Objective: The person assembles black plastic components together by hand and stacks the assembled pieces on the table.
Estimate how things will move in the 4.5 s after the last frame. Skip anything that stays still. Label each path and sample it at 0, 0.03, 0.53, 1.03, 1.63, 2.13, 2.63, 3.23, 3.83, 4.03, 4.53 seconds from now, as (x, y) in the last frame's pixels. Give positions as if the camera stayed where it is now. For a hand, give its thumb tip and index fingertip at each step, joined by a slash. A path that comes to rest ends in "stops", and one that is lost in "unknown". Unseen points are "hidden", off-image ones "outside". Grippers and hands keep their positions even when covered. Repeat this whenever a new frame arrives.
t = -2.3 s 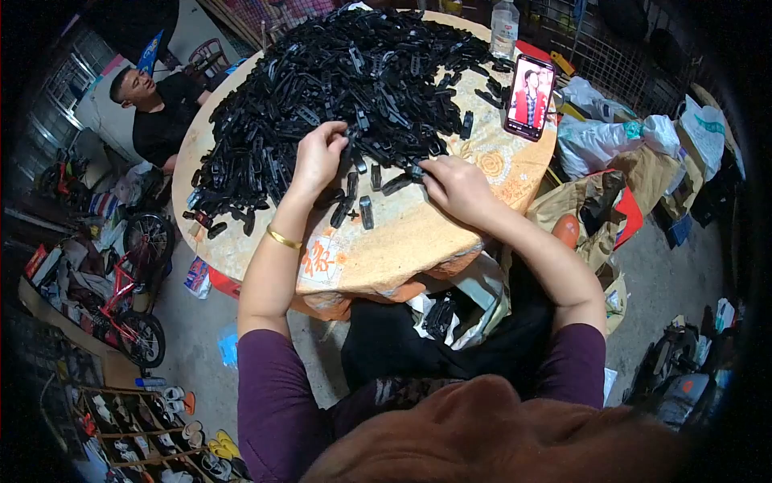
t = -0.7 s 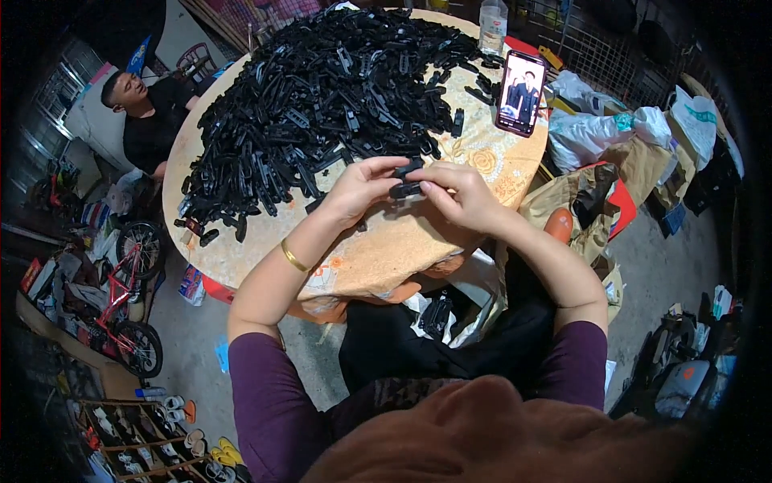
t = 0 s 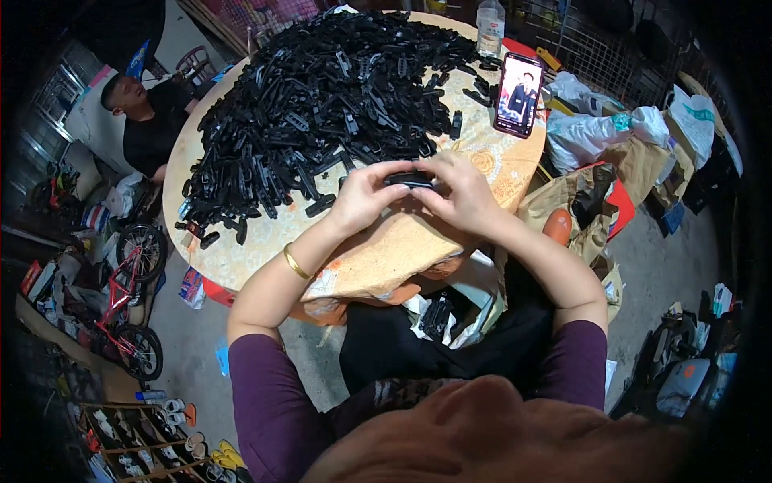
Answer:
black plastic clip half: hidden hidden hidden hidden (389, 151) (389, 161) (398, 176) (400, 178) (414, 188) (431, 214) hidden
left hand: (408, 189)/(410, 167) (407, 191)/(410, 167) (412, 205)/(418, 175) (331, 162)/(327, 152) (380, 155)/(379, 151) (384, 167)/(387, 155) (401, 184)/(405, 163) (406, 186)/(408, 165) (410, 199)/(418, 170) (382, 168)/(383, 147) (301, 143)/(304, 134)
right hand: (423, 186)/(418, 168) (421, 186)/(418, 162) (432, 203)/(428, 183) (435, 210)/(432, 203) (413, 178)/(411, 160) (419, 181)/(417, 167) (418, 177)/(412, 160) (417, 185)/(415, 167) (428, 205)/(420, 181) (449, 226)/(436, 210) (401, 205)/(390, 188)

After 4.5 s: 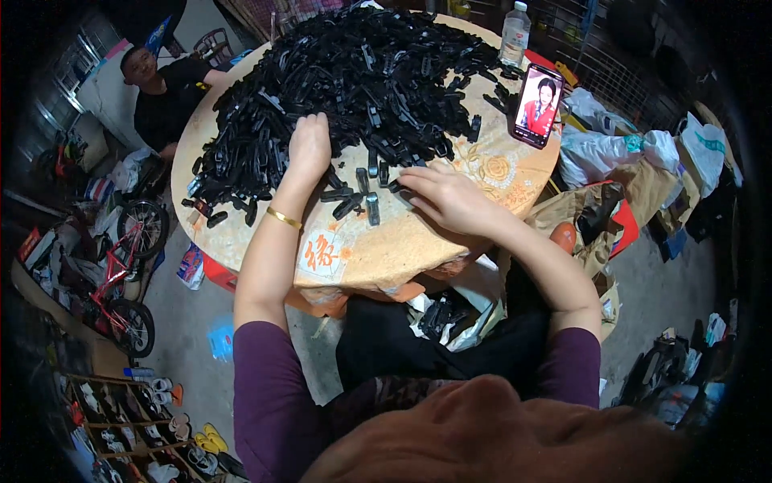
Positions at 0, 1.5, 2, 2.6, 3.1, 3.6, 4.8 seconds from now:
black plastic clip half: (399, 185) (431, 178) (439, 172) (431, 176) (456, 234) hidden hidden
black plastic clip half: hidden (414, 177) (430, 169) (426, 172) (453, 230) hidden hidden
left hand: (320, 130)/(324, 122) (417, 186)/(426, 171) (416, 167)/(431, 165) (429, 183)/(432, 150) (402, 168)/(414, 142) (333, 139)/(338, 128) (405, 154)/(421, 166)
right hand: (416, 201)/(407, 184) (438, 186)/(433, 169) (442, 181)/(438, 163) (439, 188)/(439, 157) (471, 236)/(460, 221) (438, 173)/(434, 159) (442, 176)/(438, 169)

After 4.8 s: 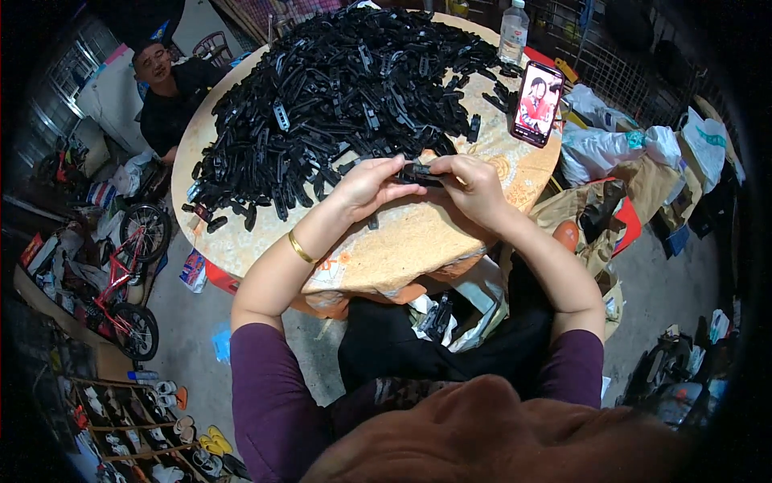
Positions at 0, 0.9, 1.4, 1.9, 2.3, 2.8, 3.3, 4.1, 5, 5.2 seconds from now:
black plastic clip half: (415, 171) (426, 184) hidden hidden hidden hidden hidden hidden hidden hidden
black plastic clip half: hidden hidden hidden hidden (395, 156) (415, 166) (407, 179) (429, 183) hidden hidden
left hand: (402, 156)/(419, 167) (422, 194)/(425, 164) (355, 152)/(371, 138) (366, 161)/(366, 149) (381, 147)/(386, 138) (398, 157)/(408, 158) (423, 185)/(430, 174) (427, 196)/(433, 174) (337, 124)/(338, 114) (344, 144)/(356, 129)
right hand: (441, 177)/(436, 170) (436, 200)/(431, 176) (463, 272)/(455, 262) (435, 155)/(437, 138) (455, 170)/(454, 152) (444, 191)/(440, 168) (426, 194)/(417, 170) (443, 198)/(442, 180) (451, 287)/(445, 273) (393, 260)/(388, 237)

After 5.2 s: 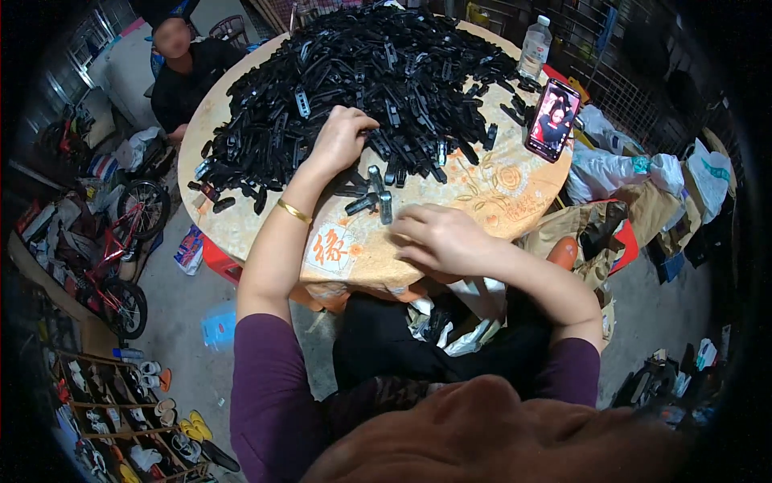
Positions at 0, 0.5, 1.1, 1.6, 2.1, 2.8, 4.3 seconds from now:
black plastic clip half: (386, 208) (419, 198) (451, 188) (440, 176) (443, 179) (446, 277) hidden
black plastic clip half: hidden hidden (392, 144) (428, 171) (440, 174) (443, 273) hidden
black plastic clip half: (361, 204) (393, 200) (422, 201) (422, 201) (422, 201) (422, 201) (452, 199)
left hand: (360, 138)/(373, 125) (377, 149)/(387, 139) (400, 146)/(404, 134) (428, 175)/(437, 161) (437, 186)/(443, 165) (354, 115)/(329, 98) (404, 137)/(400, 126)
right hand: (403, 256)/(399, 233) (407, 204)/(409, 193) (457, 196)/(463, 182) (452, 178)/(448, 166) (452, 185)/(459, 157) (462, 274)/(458, 264) (459, 204)/(461, 190)

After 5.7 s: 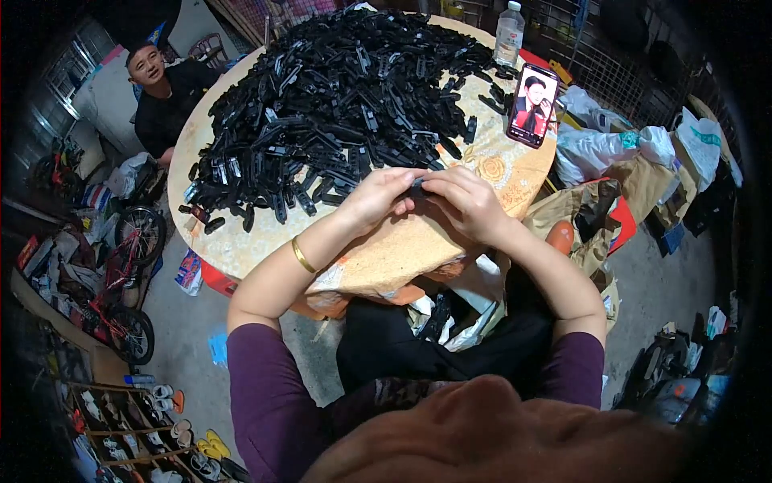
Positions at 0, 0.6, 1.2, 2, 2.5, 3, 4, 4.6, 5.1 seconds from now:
black plastic clip half: (420, 187) (426, 190) (457, 282) hidden hidden hidden hidden hidden hidden
black plastic clip half: hidden hidden hidden (387, 147) (388, 151) (410, 165) (417, 172) (427, 181) (439, 202)
left hand: (413, 171)/(431, 177) (425, 200)/(425, 165) (392, 163)/(399, 141) (385, 147)/(386, 134) (391, 152)/(391, 141) (403, 169)/(405, 158) (419, 183)/(422, 161) (420, 189)/(425, 165) (419, 190)/(425, 150)
right hand: (436, 200)/(430, 184) (434, 206)/(429, 172) (466, 273)/(458, 265) (432, 181)/(413, 162) (437, 179)/(428, 166) (467, 166)/(466, 152) (437, 169)/(431, 163) (437, 185)/(446, 150) (450, 220)/(454, 204)

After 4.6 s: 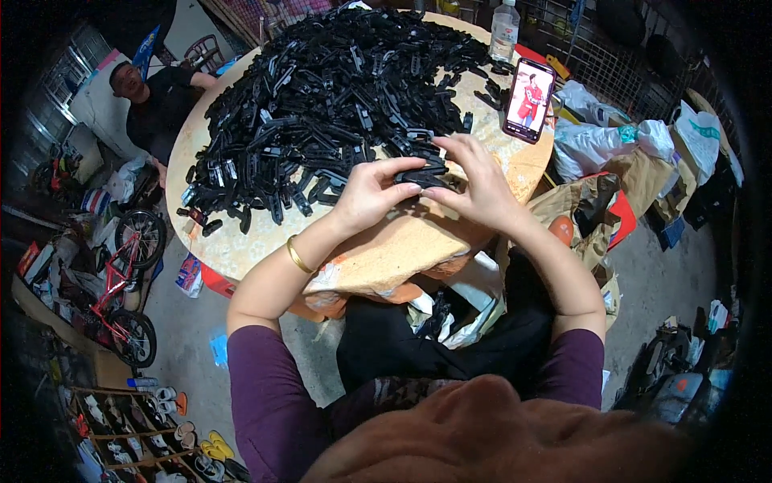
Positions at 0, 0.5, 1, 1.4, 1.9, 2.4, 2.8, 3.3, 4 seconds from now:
black plastic clip half: (422, 179) (435, 200) hidden hidden hidden hidden hidden hidden hidden
black plastic clip half: hidden hidden hidden (426, 189) (423, 173) (426, 182) (437, 219) hidden hidden
black plastic clip half: hidden hidden hidden (396, 170) (404, 171) (420, 177) (433, 216) hidden hidden
black plastic clip half: hidden hidden hidden hidden hidden hidden hidden (397, 192) (440, 180)
left hand: (415, 187)/(420, 162) (414, 188)/(419, 148) (393, 176)/(402, 163) (390, 177)/(395, 162) (410, 178)/(415, 161) (417, 188)/(425, 162) (403, 192)/(416, 164) (319, 153)/(333, 140) (408, 175)/(410, 159)
right hand: (432, 183)/(440, 147) (447, 218)/(450, 201) (418, 214)/(417, 192) (432, 196)/(433, 185) (431, 180)/(429, 164) (428, 196)/(426, 166) (452, 230)/(444, 214) (407, 211)/(405, 195) (441, 181)/(441, 170)

